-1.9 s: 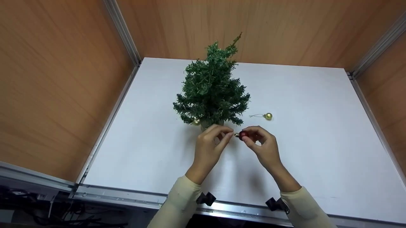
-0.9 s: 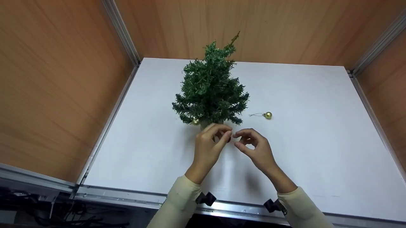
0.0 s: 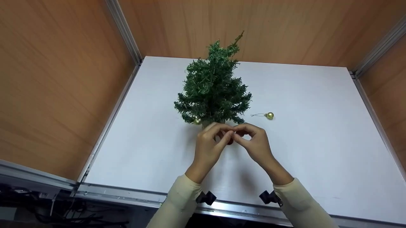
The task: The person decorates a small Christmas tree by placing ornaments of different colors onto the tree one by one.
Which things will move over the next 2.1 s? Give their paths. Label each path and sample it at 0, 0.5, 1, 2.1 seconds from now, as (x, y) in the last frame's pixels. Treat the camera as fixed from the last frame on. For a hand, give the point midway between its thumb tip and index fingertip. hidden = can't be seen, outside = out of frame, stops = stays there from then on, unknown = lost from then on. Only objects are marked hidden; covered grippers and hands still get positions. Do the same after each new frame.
red ball ornament: (230, 141) (230, 140) (230, 139) (227, 123)
left hand: (230, 131) (228, 130) (227, 129) (223, 114)
right hand: (227, 132) (227, 131) (229, 129) (227, 114)

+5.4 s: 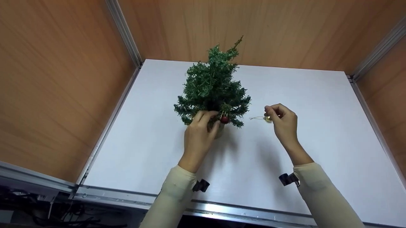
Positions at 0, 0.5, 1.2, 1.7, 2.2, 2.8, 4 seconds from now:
right hand: (263, 109) (272, 108) (272, 113) (271, 115) (268, 116) (266, 117) (265, 118)

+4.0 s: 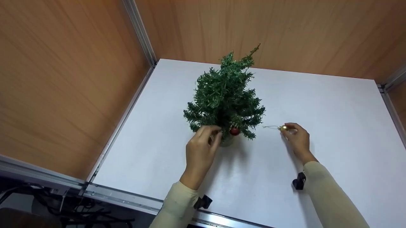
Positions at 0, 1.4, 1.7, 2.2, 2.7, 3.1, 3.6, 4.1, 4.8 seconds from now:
gold ball ornament: (284, 129) (291, 128) (292, 127) (296, 126) (302, 126) stops
right hand: (280, 128) (286, 126) (287, 125) (291, 124) (296, 124) stops

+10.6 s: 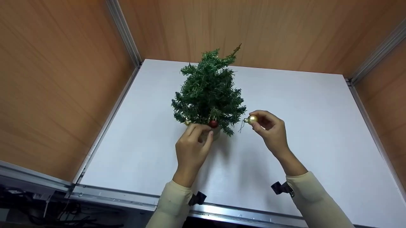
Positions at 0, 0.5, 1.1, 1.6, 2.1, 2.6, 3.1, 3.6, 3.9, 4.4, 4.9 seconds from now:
gold ball ornament: (252, 119) (250, 120) (245, 122) (240, 126) (243, 128) (243, 132) (244, 135) (237, 143) (235, 144) (237, 142) (234, 146)
left hand: (208, 131) (209, 132) (225, 131) (229, 131) (228, 131) (227, 130) (228, 131) (229, 132) stops
right hand: (247, 119) (244, 120) (240, 121) (236, 124) (238, 127) (238, 131) (240, 134) (234, 142) stops

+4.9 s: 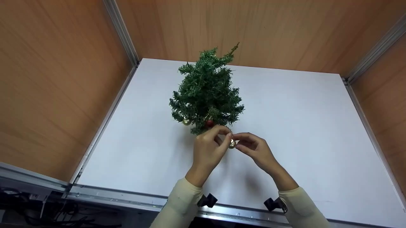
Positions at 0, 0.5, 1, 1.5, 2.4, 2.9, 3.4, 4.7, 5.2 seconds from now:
gold ball ornament: (232, 144) (230, 146) (234, 144) (236, 140) (236, 129) stops
left hand: (228, 134) (229, 134) (232, 133) (233, 129) (230, 122) (230, 118) (228, 116) (227, 118) (228, 120)
right hand: (232, 142) (238, 143) (244, 139) (240, 131) (236, 121) (236, 116) (235, 113) (234, 114) (236, 119)

